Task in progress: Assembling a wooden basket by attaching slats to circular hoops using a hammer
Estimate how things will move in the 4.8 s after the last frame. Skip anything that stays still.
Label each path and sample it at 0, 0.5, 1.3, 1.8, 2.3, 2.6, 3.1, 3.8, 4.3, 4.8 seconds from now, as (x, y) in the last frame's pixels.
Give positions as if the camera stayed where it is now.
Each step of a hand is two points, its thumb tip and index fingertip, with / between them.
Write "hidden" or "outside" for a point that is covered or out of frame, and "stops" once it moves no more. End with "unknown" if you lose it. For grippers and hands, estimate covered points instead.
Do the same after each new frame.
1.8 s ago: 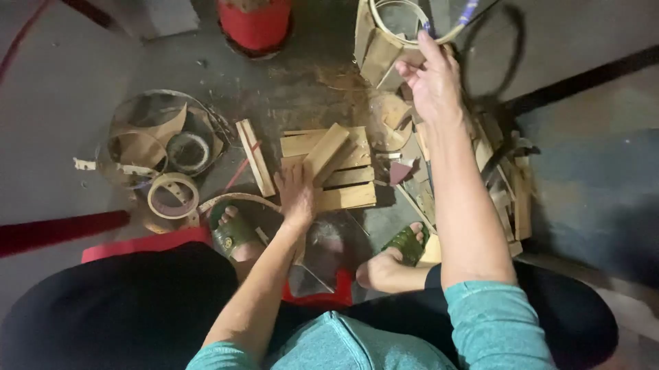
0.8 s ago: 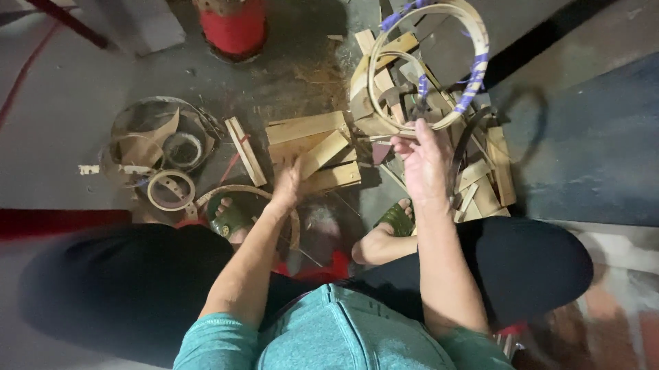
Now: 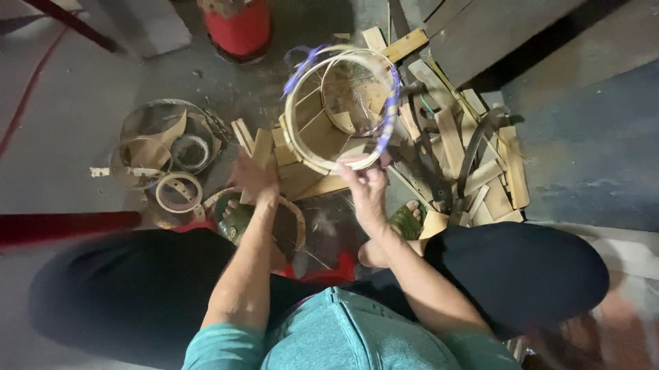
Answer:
partly built wooden basket with two hoops: (338, 111) (325, 107) (297, 127) (301, 148) (277, 129) (260, 116) (209, 98) (162, 106) (164, 104) (212, 96)
brown wooden slat: (258, 162) (254, 175) hidden hidden hidden hidden hidden hidden hidden hidden
pale wooden slat: hidden hidden hidden hidden (332, 176) (334, 165) (330, 141) (320, 138) (305, 98) (319, 164)
left hand: (269, 153)/(240, 145) (270, 131)/(292, 146) (274, 161)/(263, 164) (258, 166)/(249, 167) (233, 146)/(224, 160) (213, 133)/(213, 156) (187, 125)/(208, 128) (145, 114)/(148, 123) (145, 109)/(147, 127) (185, 120)/(191, 129)
right hand: (341, 167)/(346, 165) (308, 180)/(322, 175) (364, 144)/(362, 142) (348, 135)/(354, 123) (328, 165)/(328, 140) (332, 172)/(338, 162) (337, 140)/(332, 149) (244, 159)/(250, 143) (286, 120)/(291, 106) (316, 146)/(324, 142)

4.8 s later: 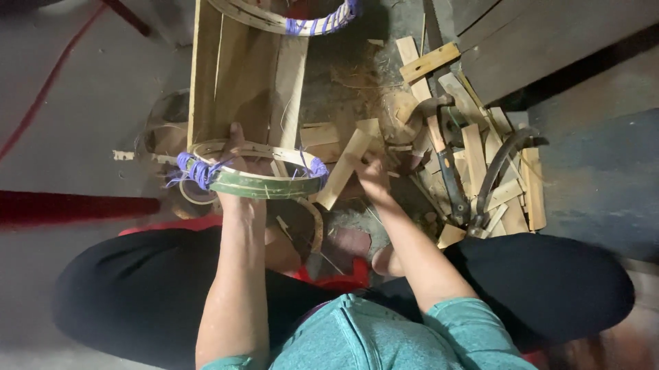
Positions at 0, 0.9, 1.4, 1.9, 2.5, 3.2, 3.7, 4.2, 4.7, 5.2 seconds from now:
partly built wooden basket with two hoops: (257, 95) (323, 99) (352, 137) (349, 134) (353, 140) (350, 143) (345, 131) (345, 127) (343, 137) (342, 133)
pale wooden slat: (344, 170) (355, 146) (358, 160) (359, 156) (359, 159) (357, 162) (345, 152) stops
left hand: (231, 117)/(230, 125) (284, 127)/(266, 139) (319, 137)/(295, 138) (315, 133)/(301, 127) (308, 139)/(299, 130) (325, 173)/(318, 179) (301, 159)/(301, 164) (287, 146)/(292, 146) (277, 126)/(279, 129) (220, 136)/(217, 141)
right hand: (343, 151)/(350, 148) (363, 148)/(363, 148) (373, 152)/(399, 141) (385, 135)/(390, 122) (388, 135)/(390, 128) (386, 139)/(388, 131) (383, 149)/(389, 141) (379, 150)/(386, 141) (381, 154)/(388, 145) (380, 153)/(390, 151)

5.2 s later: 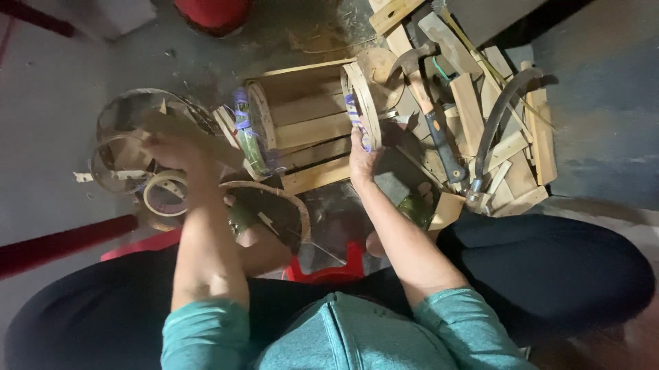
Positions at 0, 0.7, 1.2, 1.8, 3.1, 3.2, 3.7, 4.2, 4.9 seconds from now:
partly built wooden basket with two hoops: (306, 113) (316, 107) (320, 100) (317, 107) (327, 97) (326, 97) (313, 105) (317, 98) (313, 91)
pale wooden slat: (312, 131) (317, 129) (320, 125) (317, 129) (324, 128) (324, 128) (317, 128) (314, 124) (313, 110)
left hand: (175, 138)/(174, 144) (269, 136)/(265, 137) (261, 131)/(265, 137) (259, 136)/(259, 138) (262, 129)/(254, 128) (263, 130)/(259, 129) (268, 135)/(252, 133) (250, 126)/(254, 125) (256, 133)/(254, 133)
right hand: (352, 129)/(363, 124) (345, 140)/(362, 118) (351, 128)/(363, 114) (350, 130)/(361, 116) (356, 126)/(362, 113) (355, 125)/(362, 113) (349, 132)/(360, 117) (346, 132)/(354, 117) (350, 110)/(359, 94)

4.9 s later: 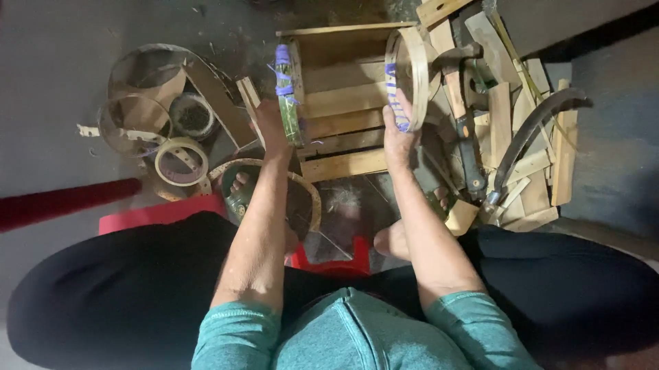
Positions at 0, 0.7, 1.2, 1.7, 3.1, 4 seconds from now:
partly built wooden basket with two hoops: (348, 80) (346, 85) (345, 81) (335, 83) (346, 81) (346, 90)
left hand: (279, 114)/(276, 114) (256, 124)/(264, 106) (278, 126)/(276, 116) (296, 111)/(288, 107) (273, 139)/(273, 134) (273, 112)/(273, 119)
right hand: (386, 107)/(398, 91) (384, 109)/(397, 96) (382, 111)/(397, 97) (376, 122)/(389, 118) (381, 117)/(394, 106) (379, 122)/(398, 110)

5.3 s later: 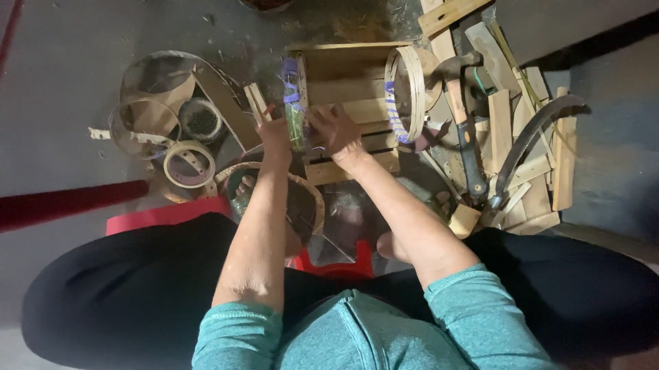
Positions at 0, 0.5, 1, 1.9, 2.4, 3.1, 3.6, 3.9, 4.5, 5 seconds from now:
partly built wooden basket with two hoops: (352, 90) (349, 92) (356, 98) (356, 105) (358, 104) (355, 99) (350, 100) (341, 99) (345, 99) (347, 99)
left hand: (266, 130)/(276, 121) (280, 130)/(275, 135) (267, 111)/(279, 107) (198, 127)/(192, 121) (192, 129)/(192, 124) (180, 121)/(184, 117) (254, 108)/(254, 103) (280, 123)/(283, 122) (231, 104)/(225, 89) (214, 109)/(206, 101)
right hand: (310, 147)/(302, 112) (309, 143)/(303, 113) (318, 145)/(312, 129) (322, 139)/(307, 132) (318, 143)/(309, 134) (323, 142)/(303, 132) (324, 146)/(309, 137) (318, 144)/(308, 139) (319, 140)/(296, 126) (320, 141)/(298, 123)

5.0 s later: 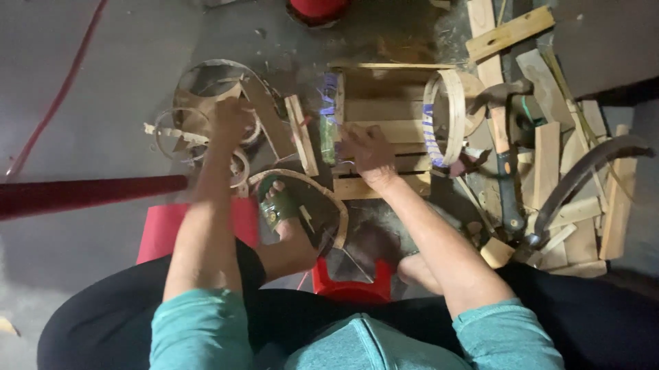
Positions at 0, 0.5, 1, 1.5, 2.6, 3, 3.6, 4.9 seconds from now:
left hand: (264, 110)/(257, 102) (243, 132)/(235, 127) (248, 124)/(240, 116) (291, 107)/(291, 94) (296, 130)/(295, 119) (299, 139)/(303, 132) (318, 120)/(314, 117) (315, 122)/(319, 120)
right hand: (360, 149)/(340, 130) (363, 153)/(344, 135) (364, 152)/(343, 133) (360, 150)/(338, 132) (347, 135)/(341, 123) (354, 122)/(355, 121) (362, 123)/(359, 128) (343, 128)/(342, 127)

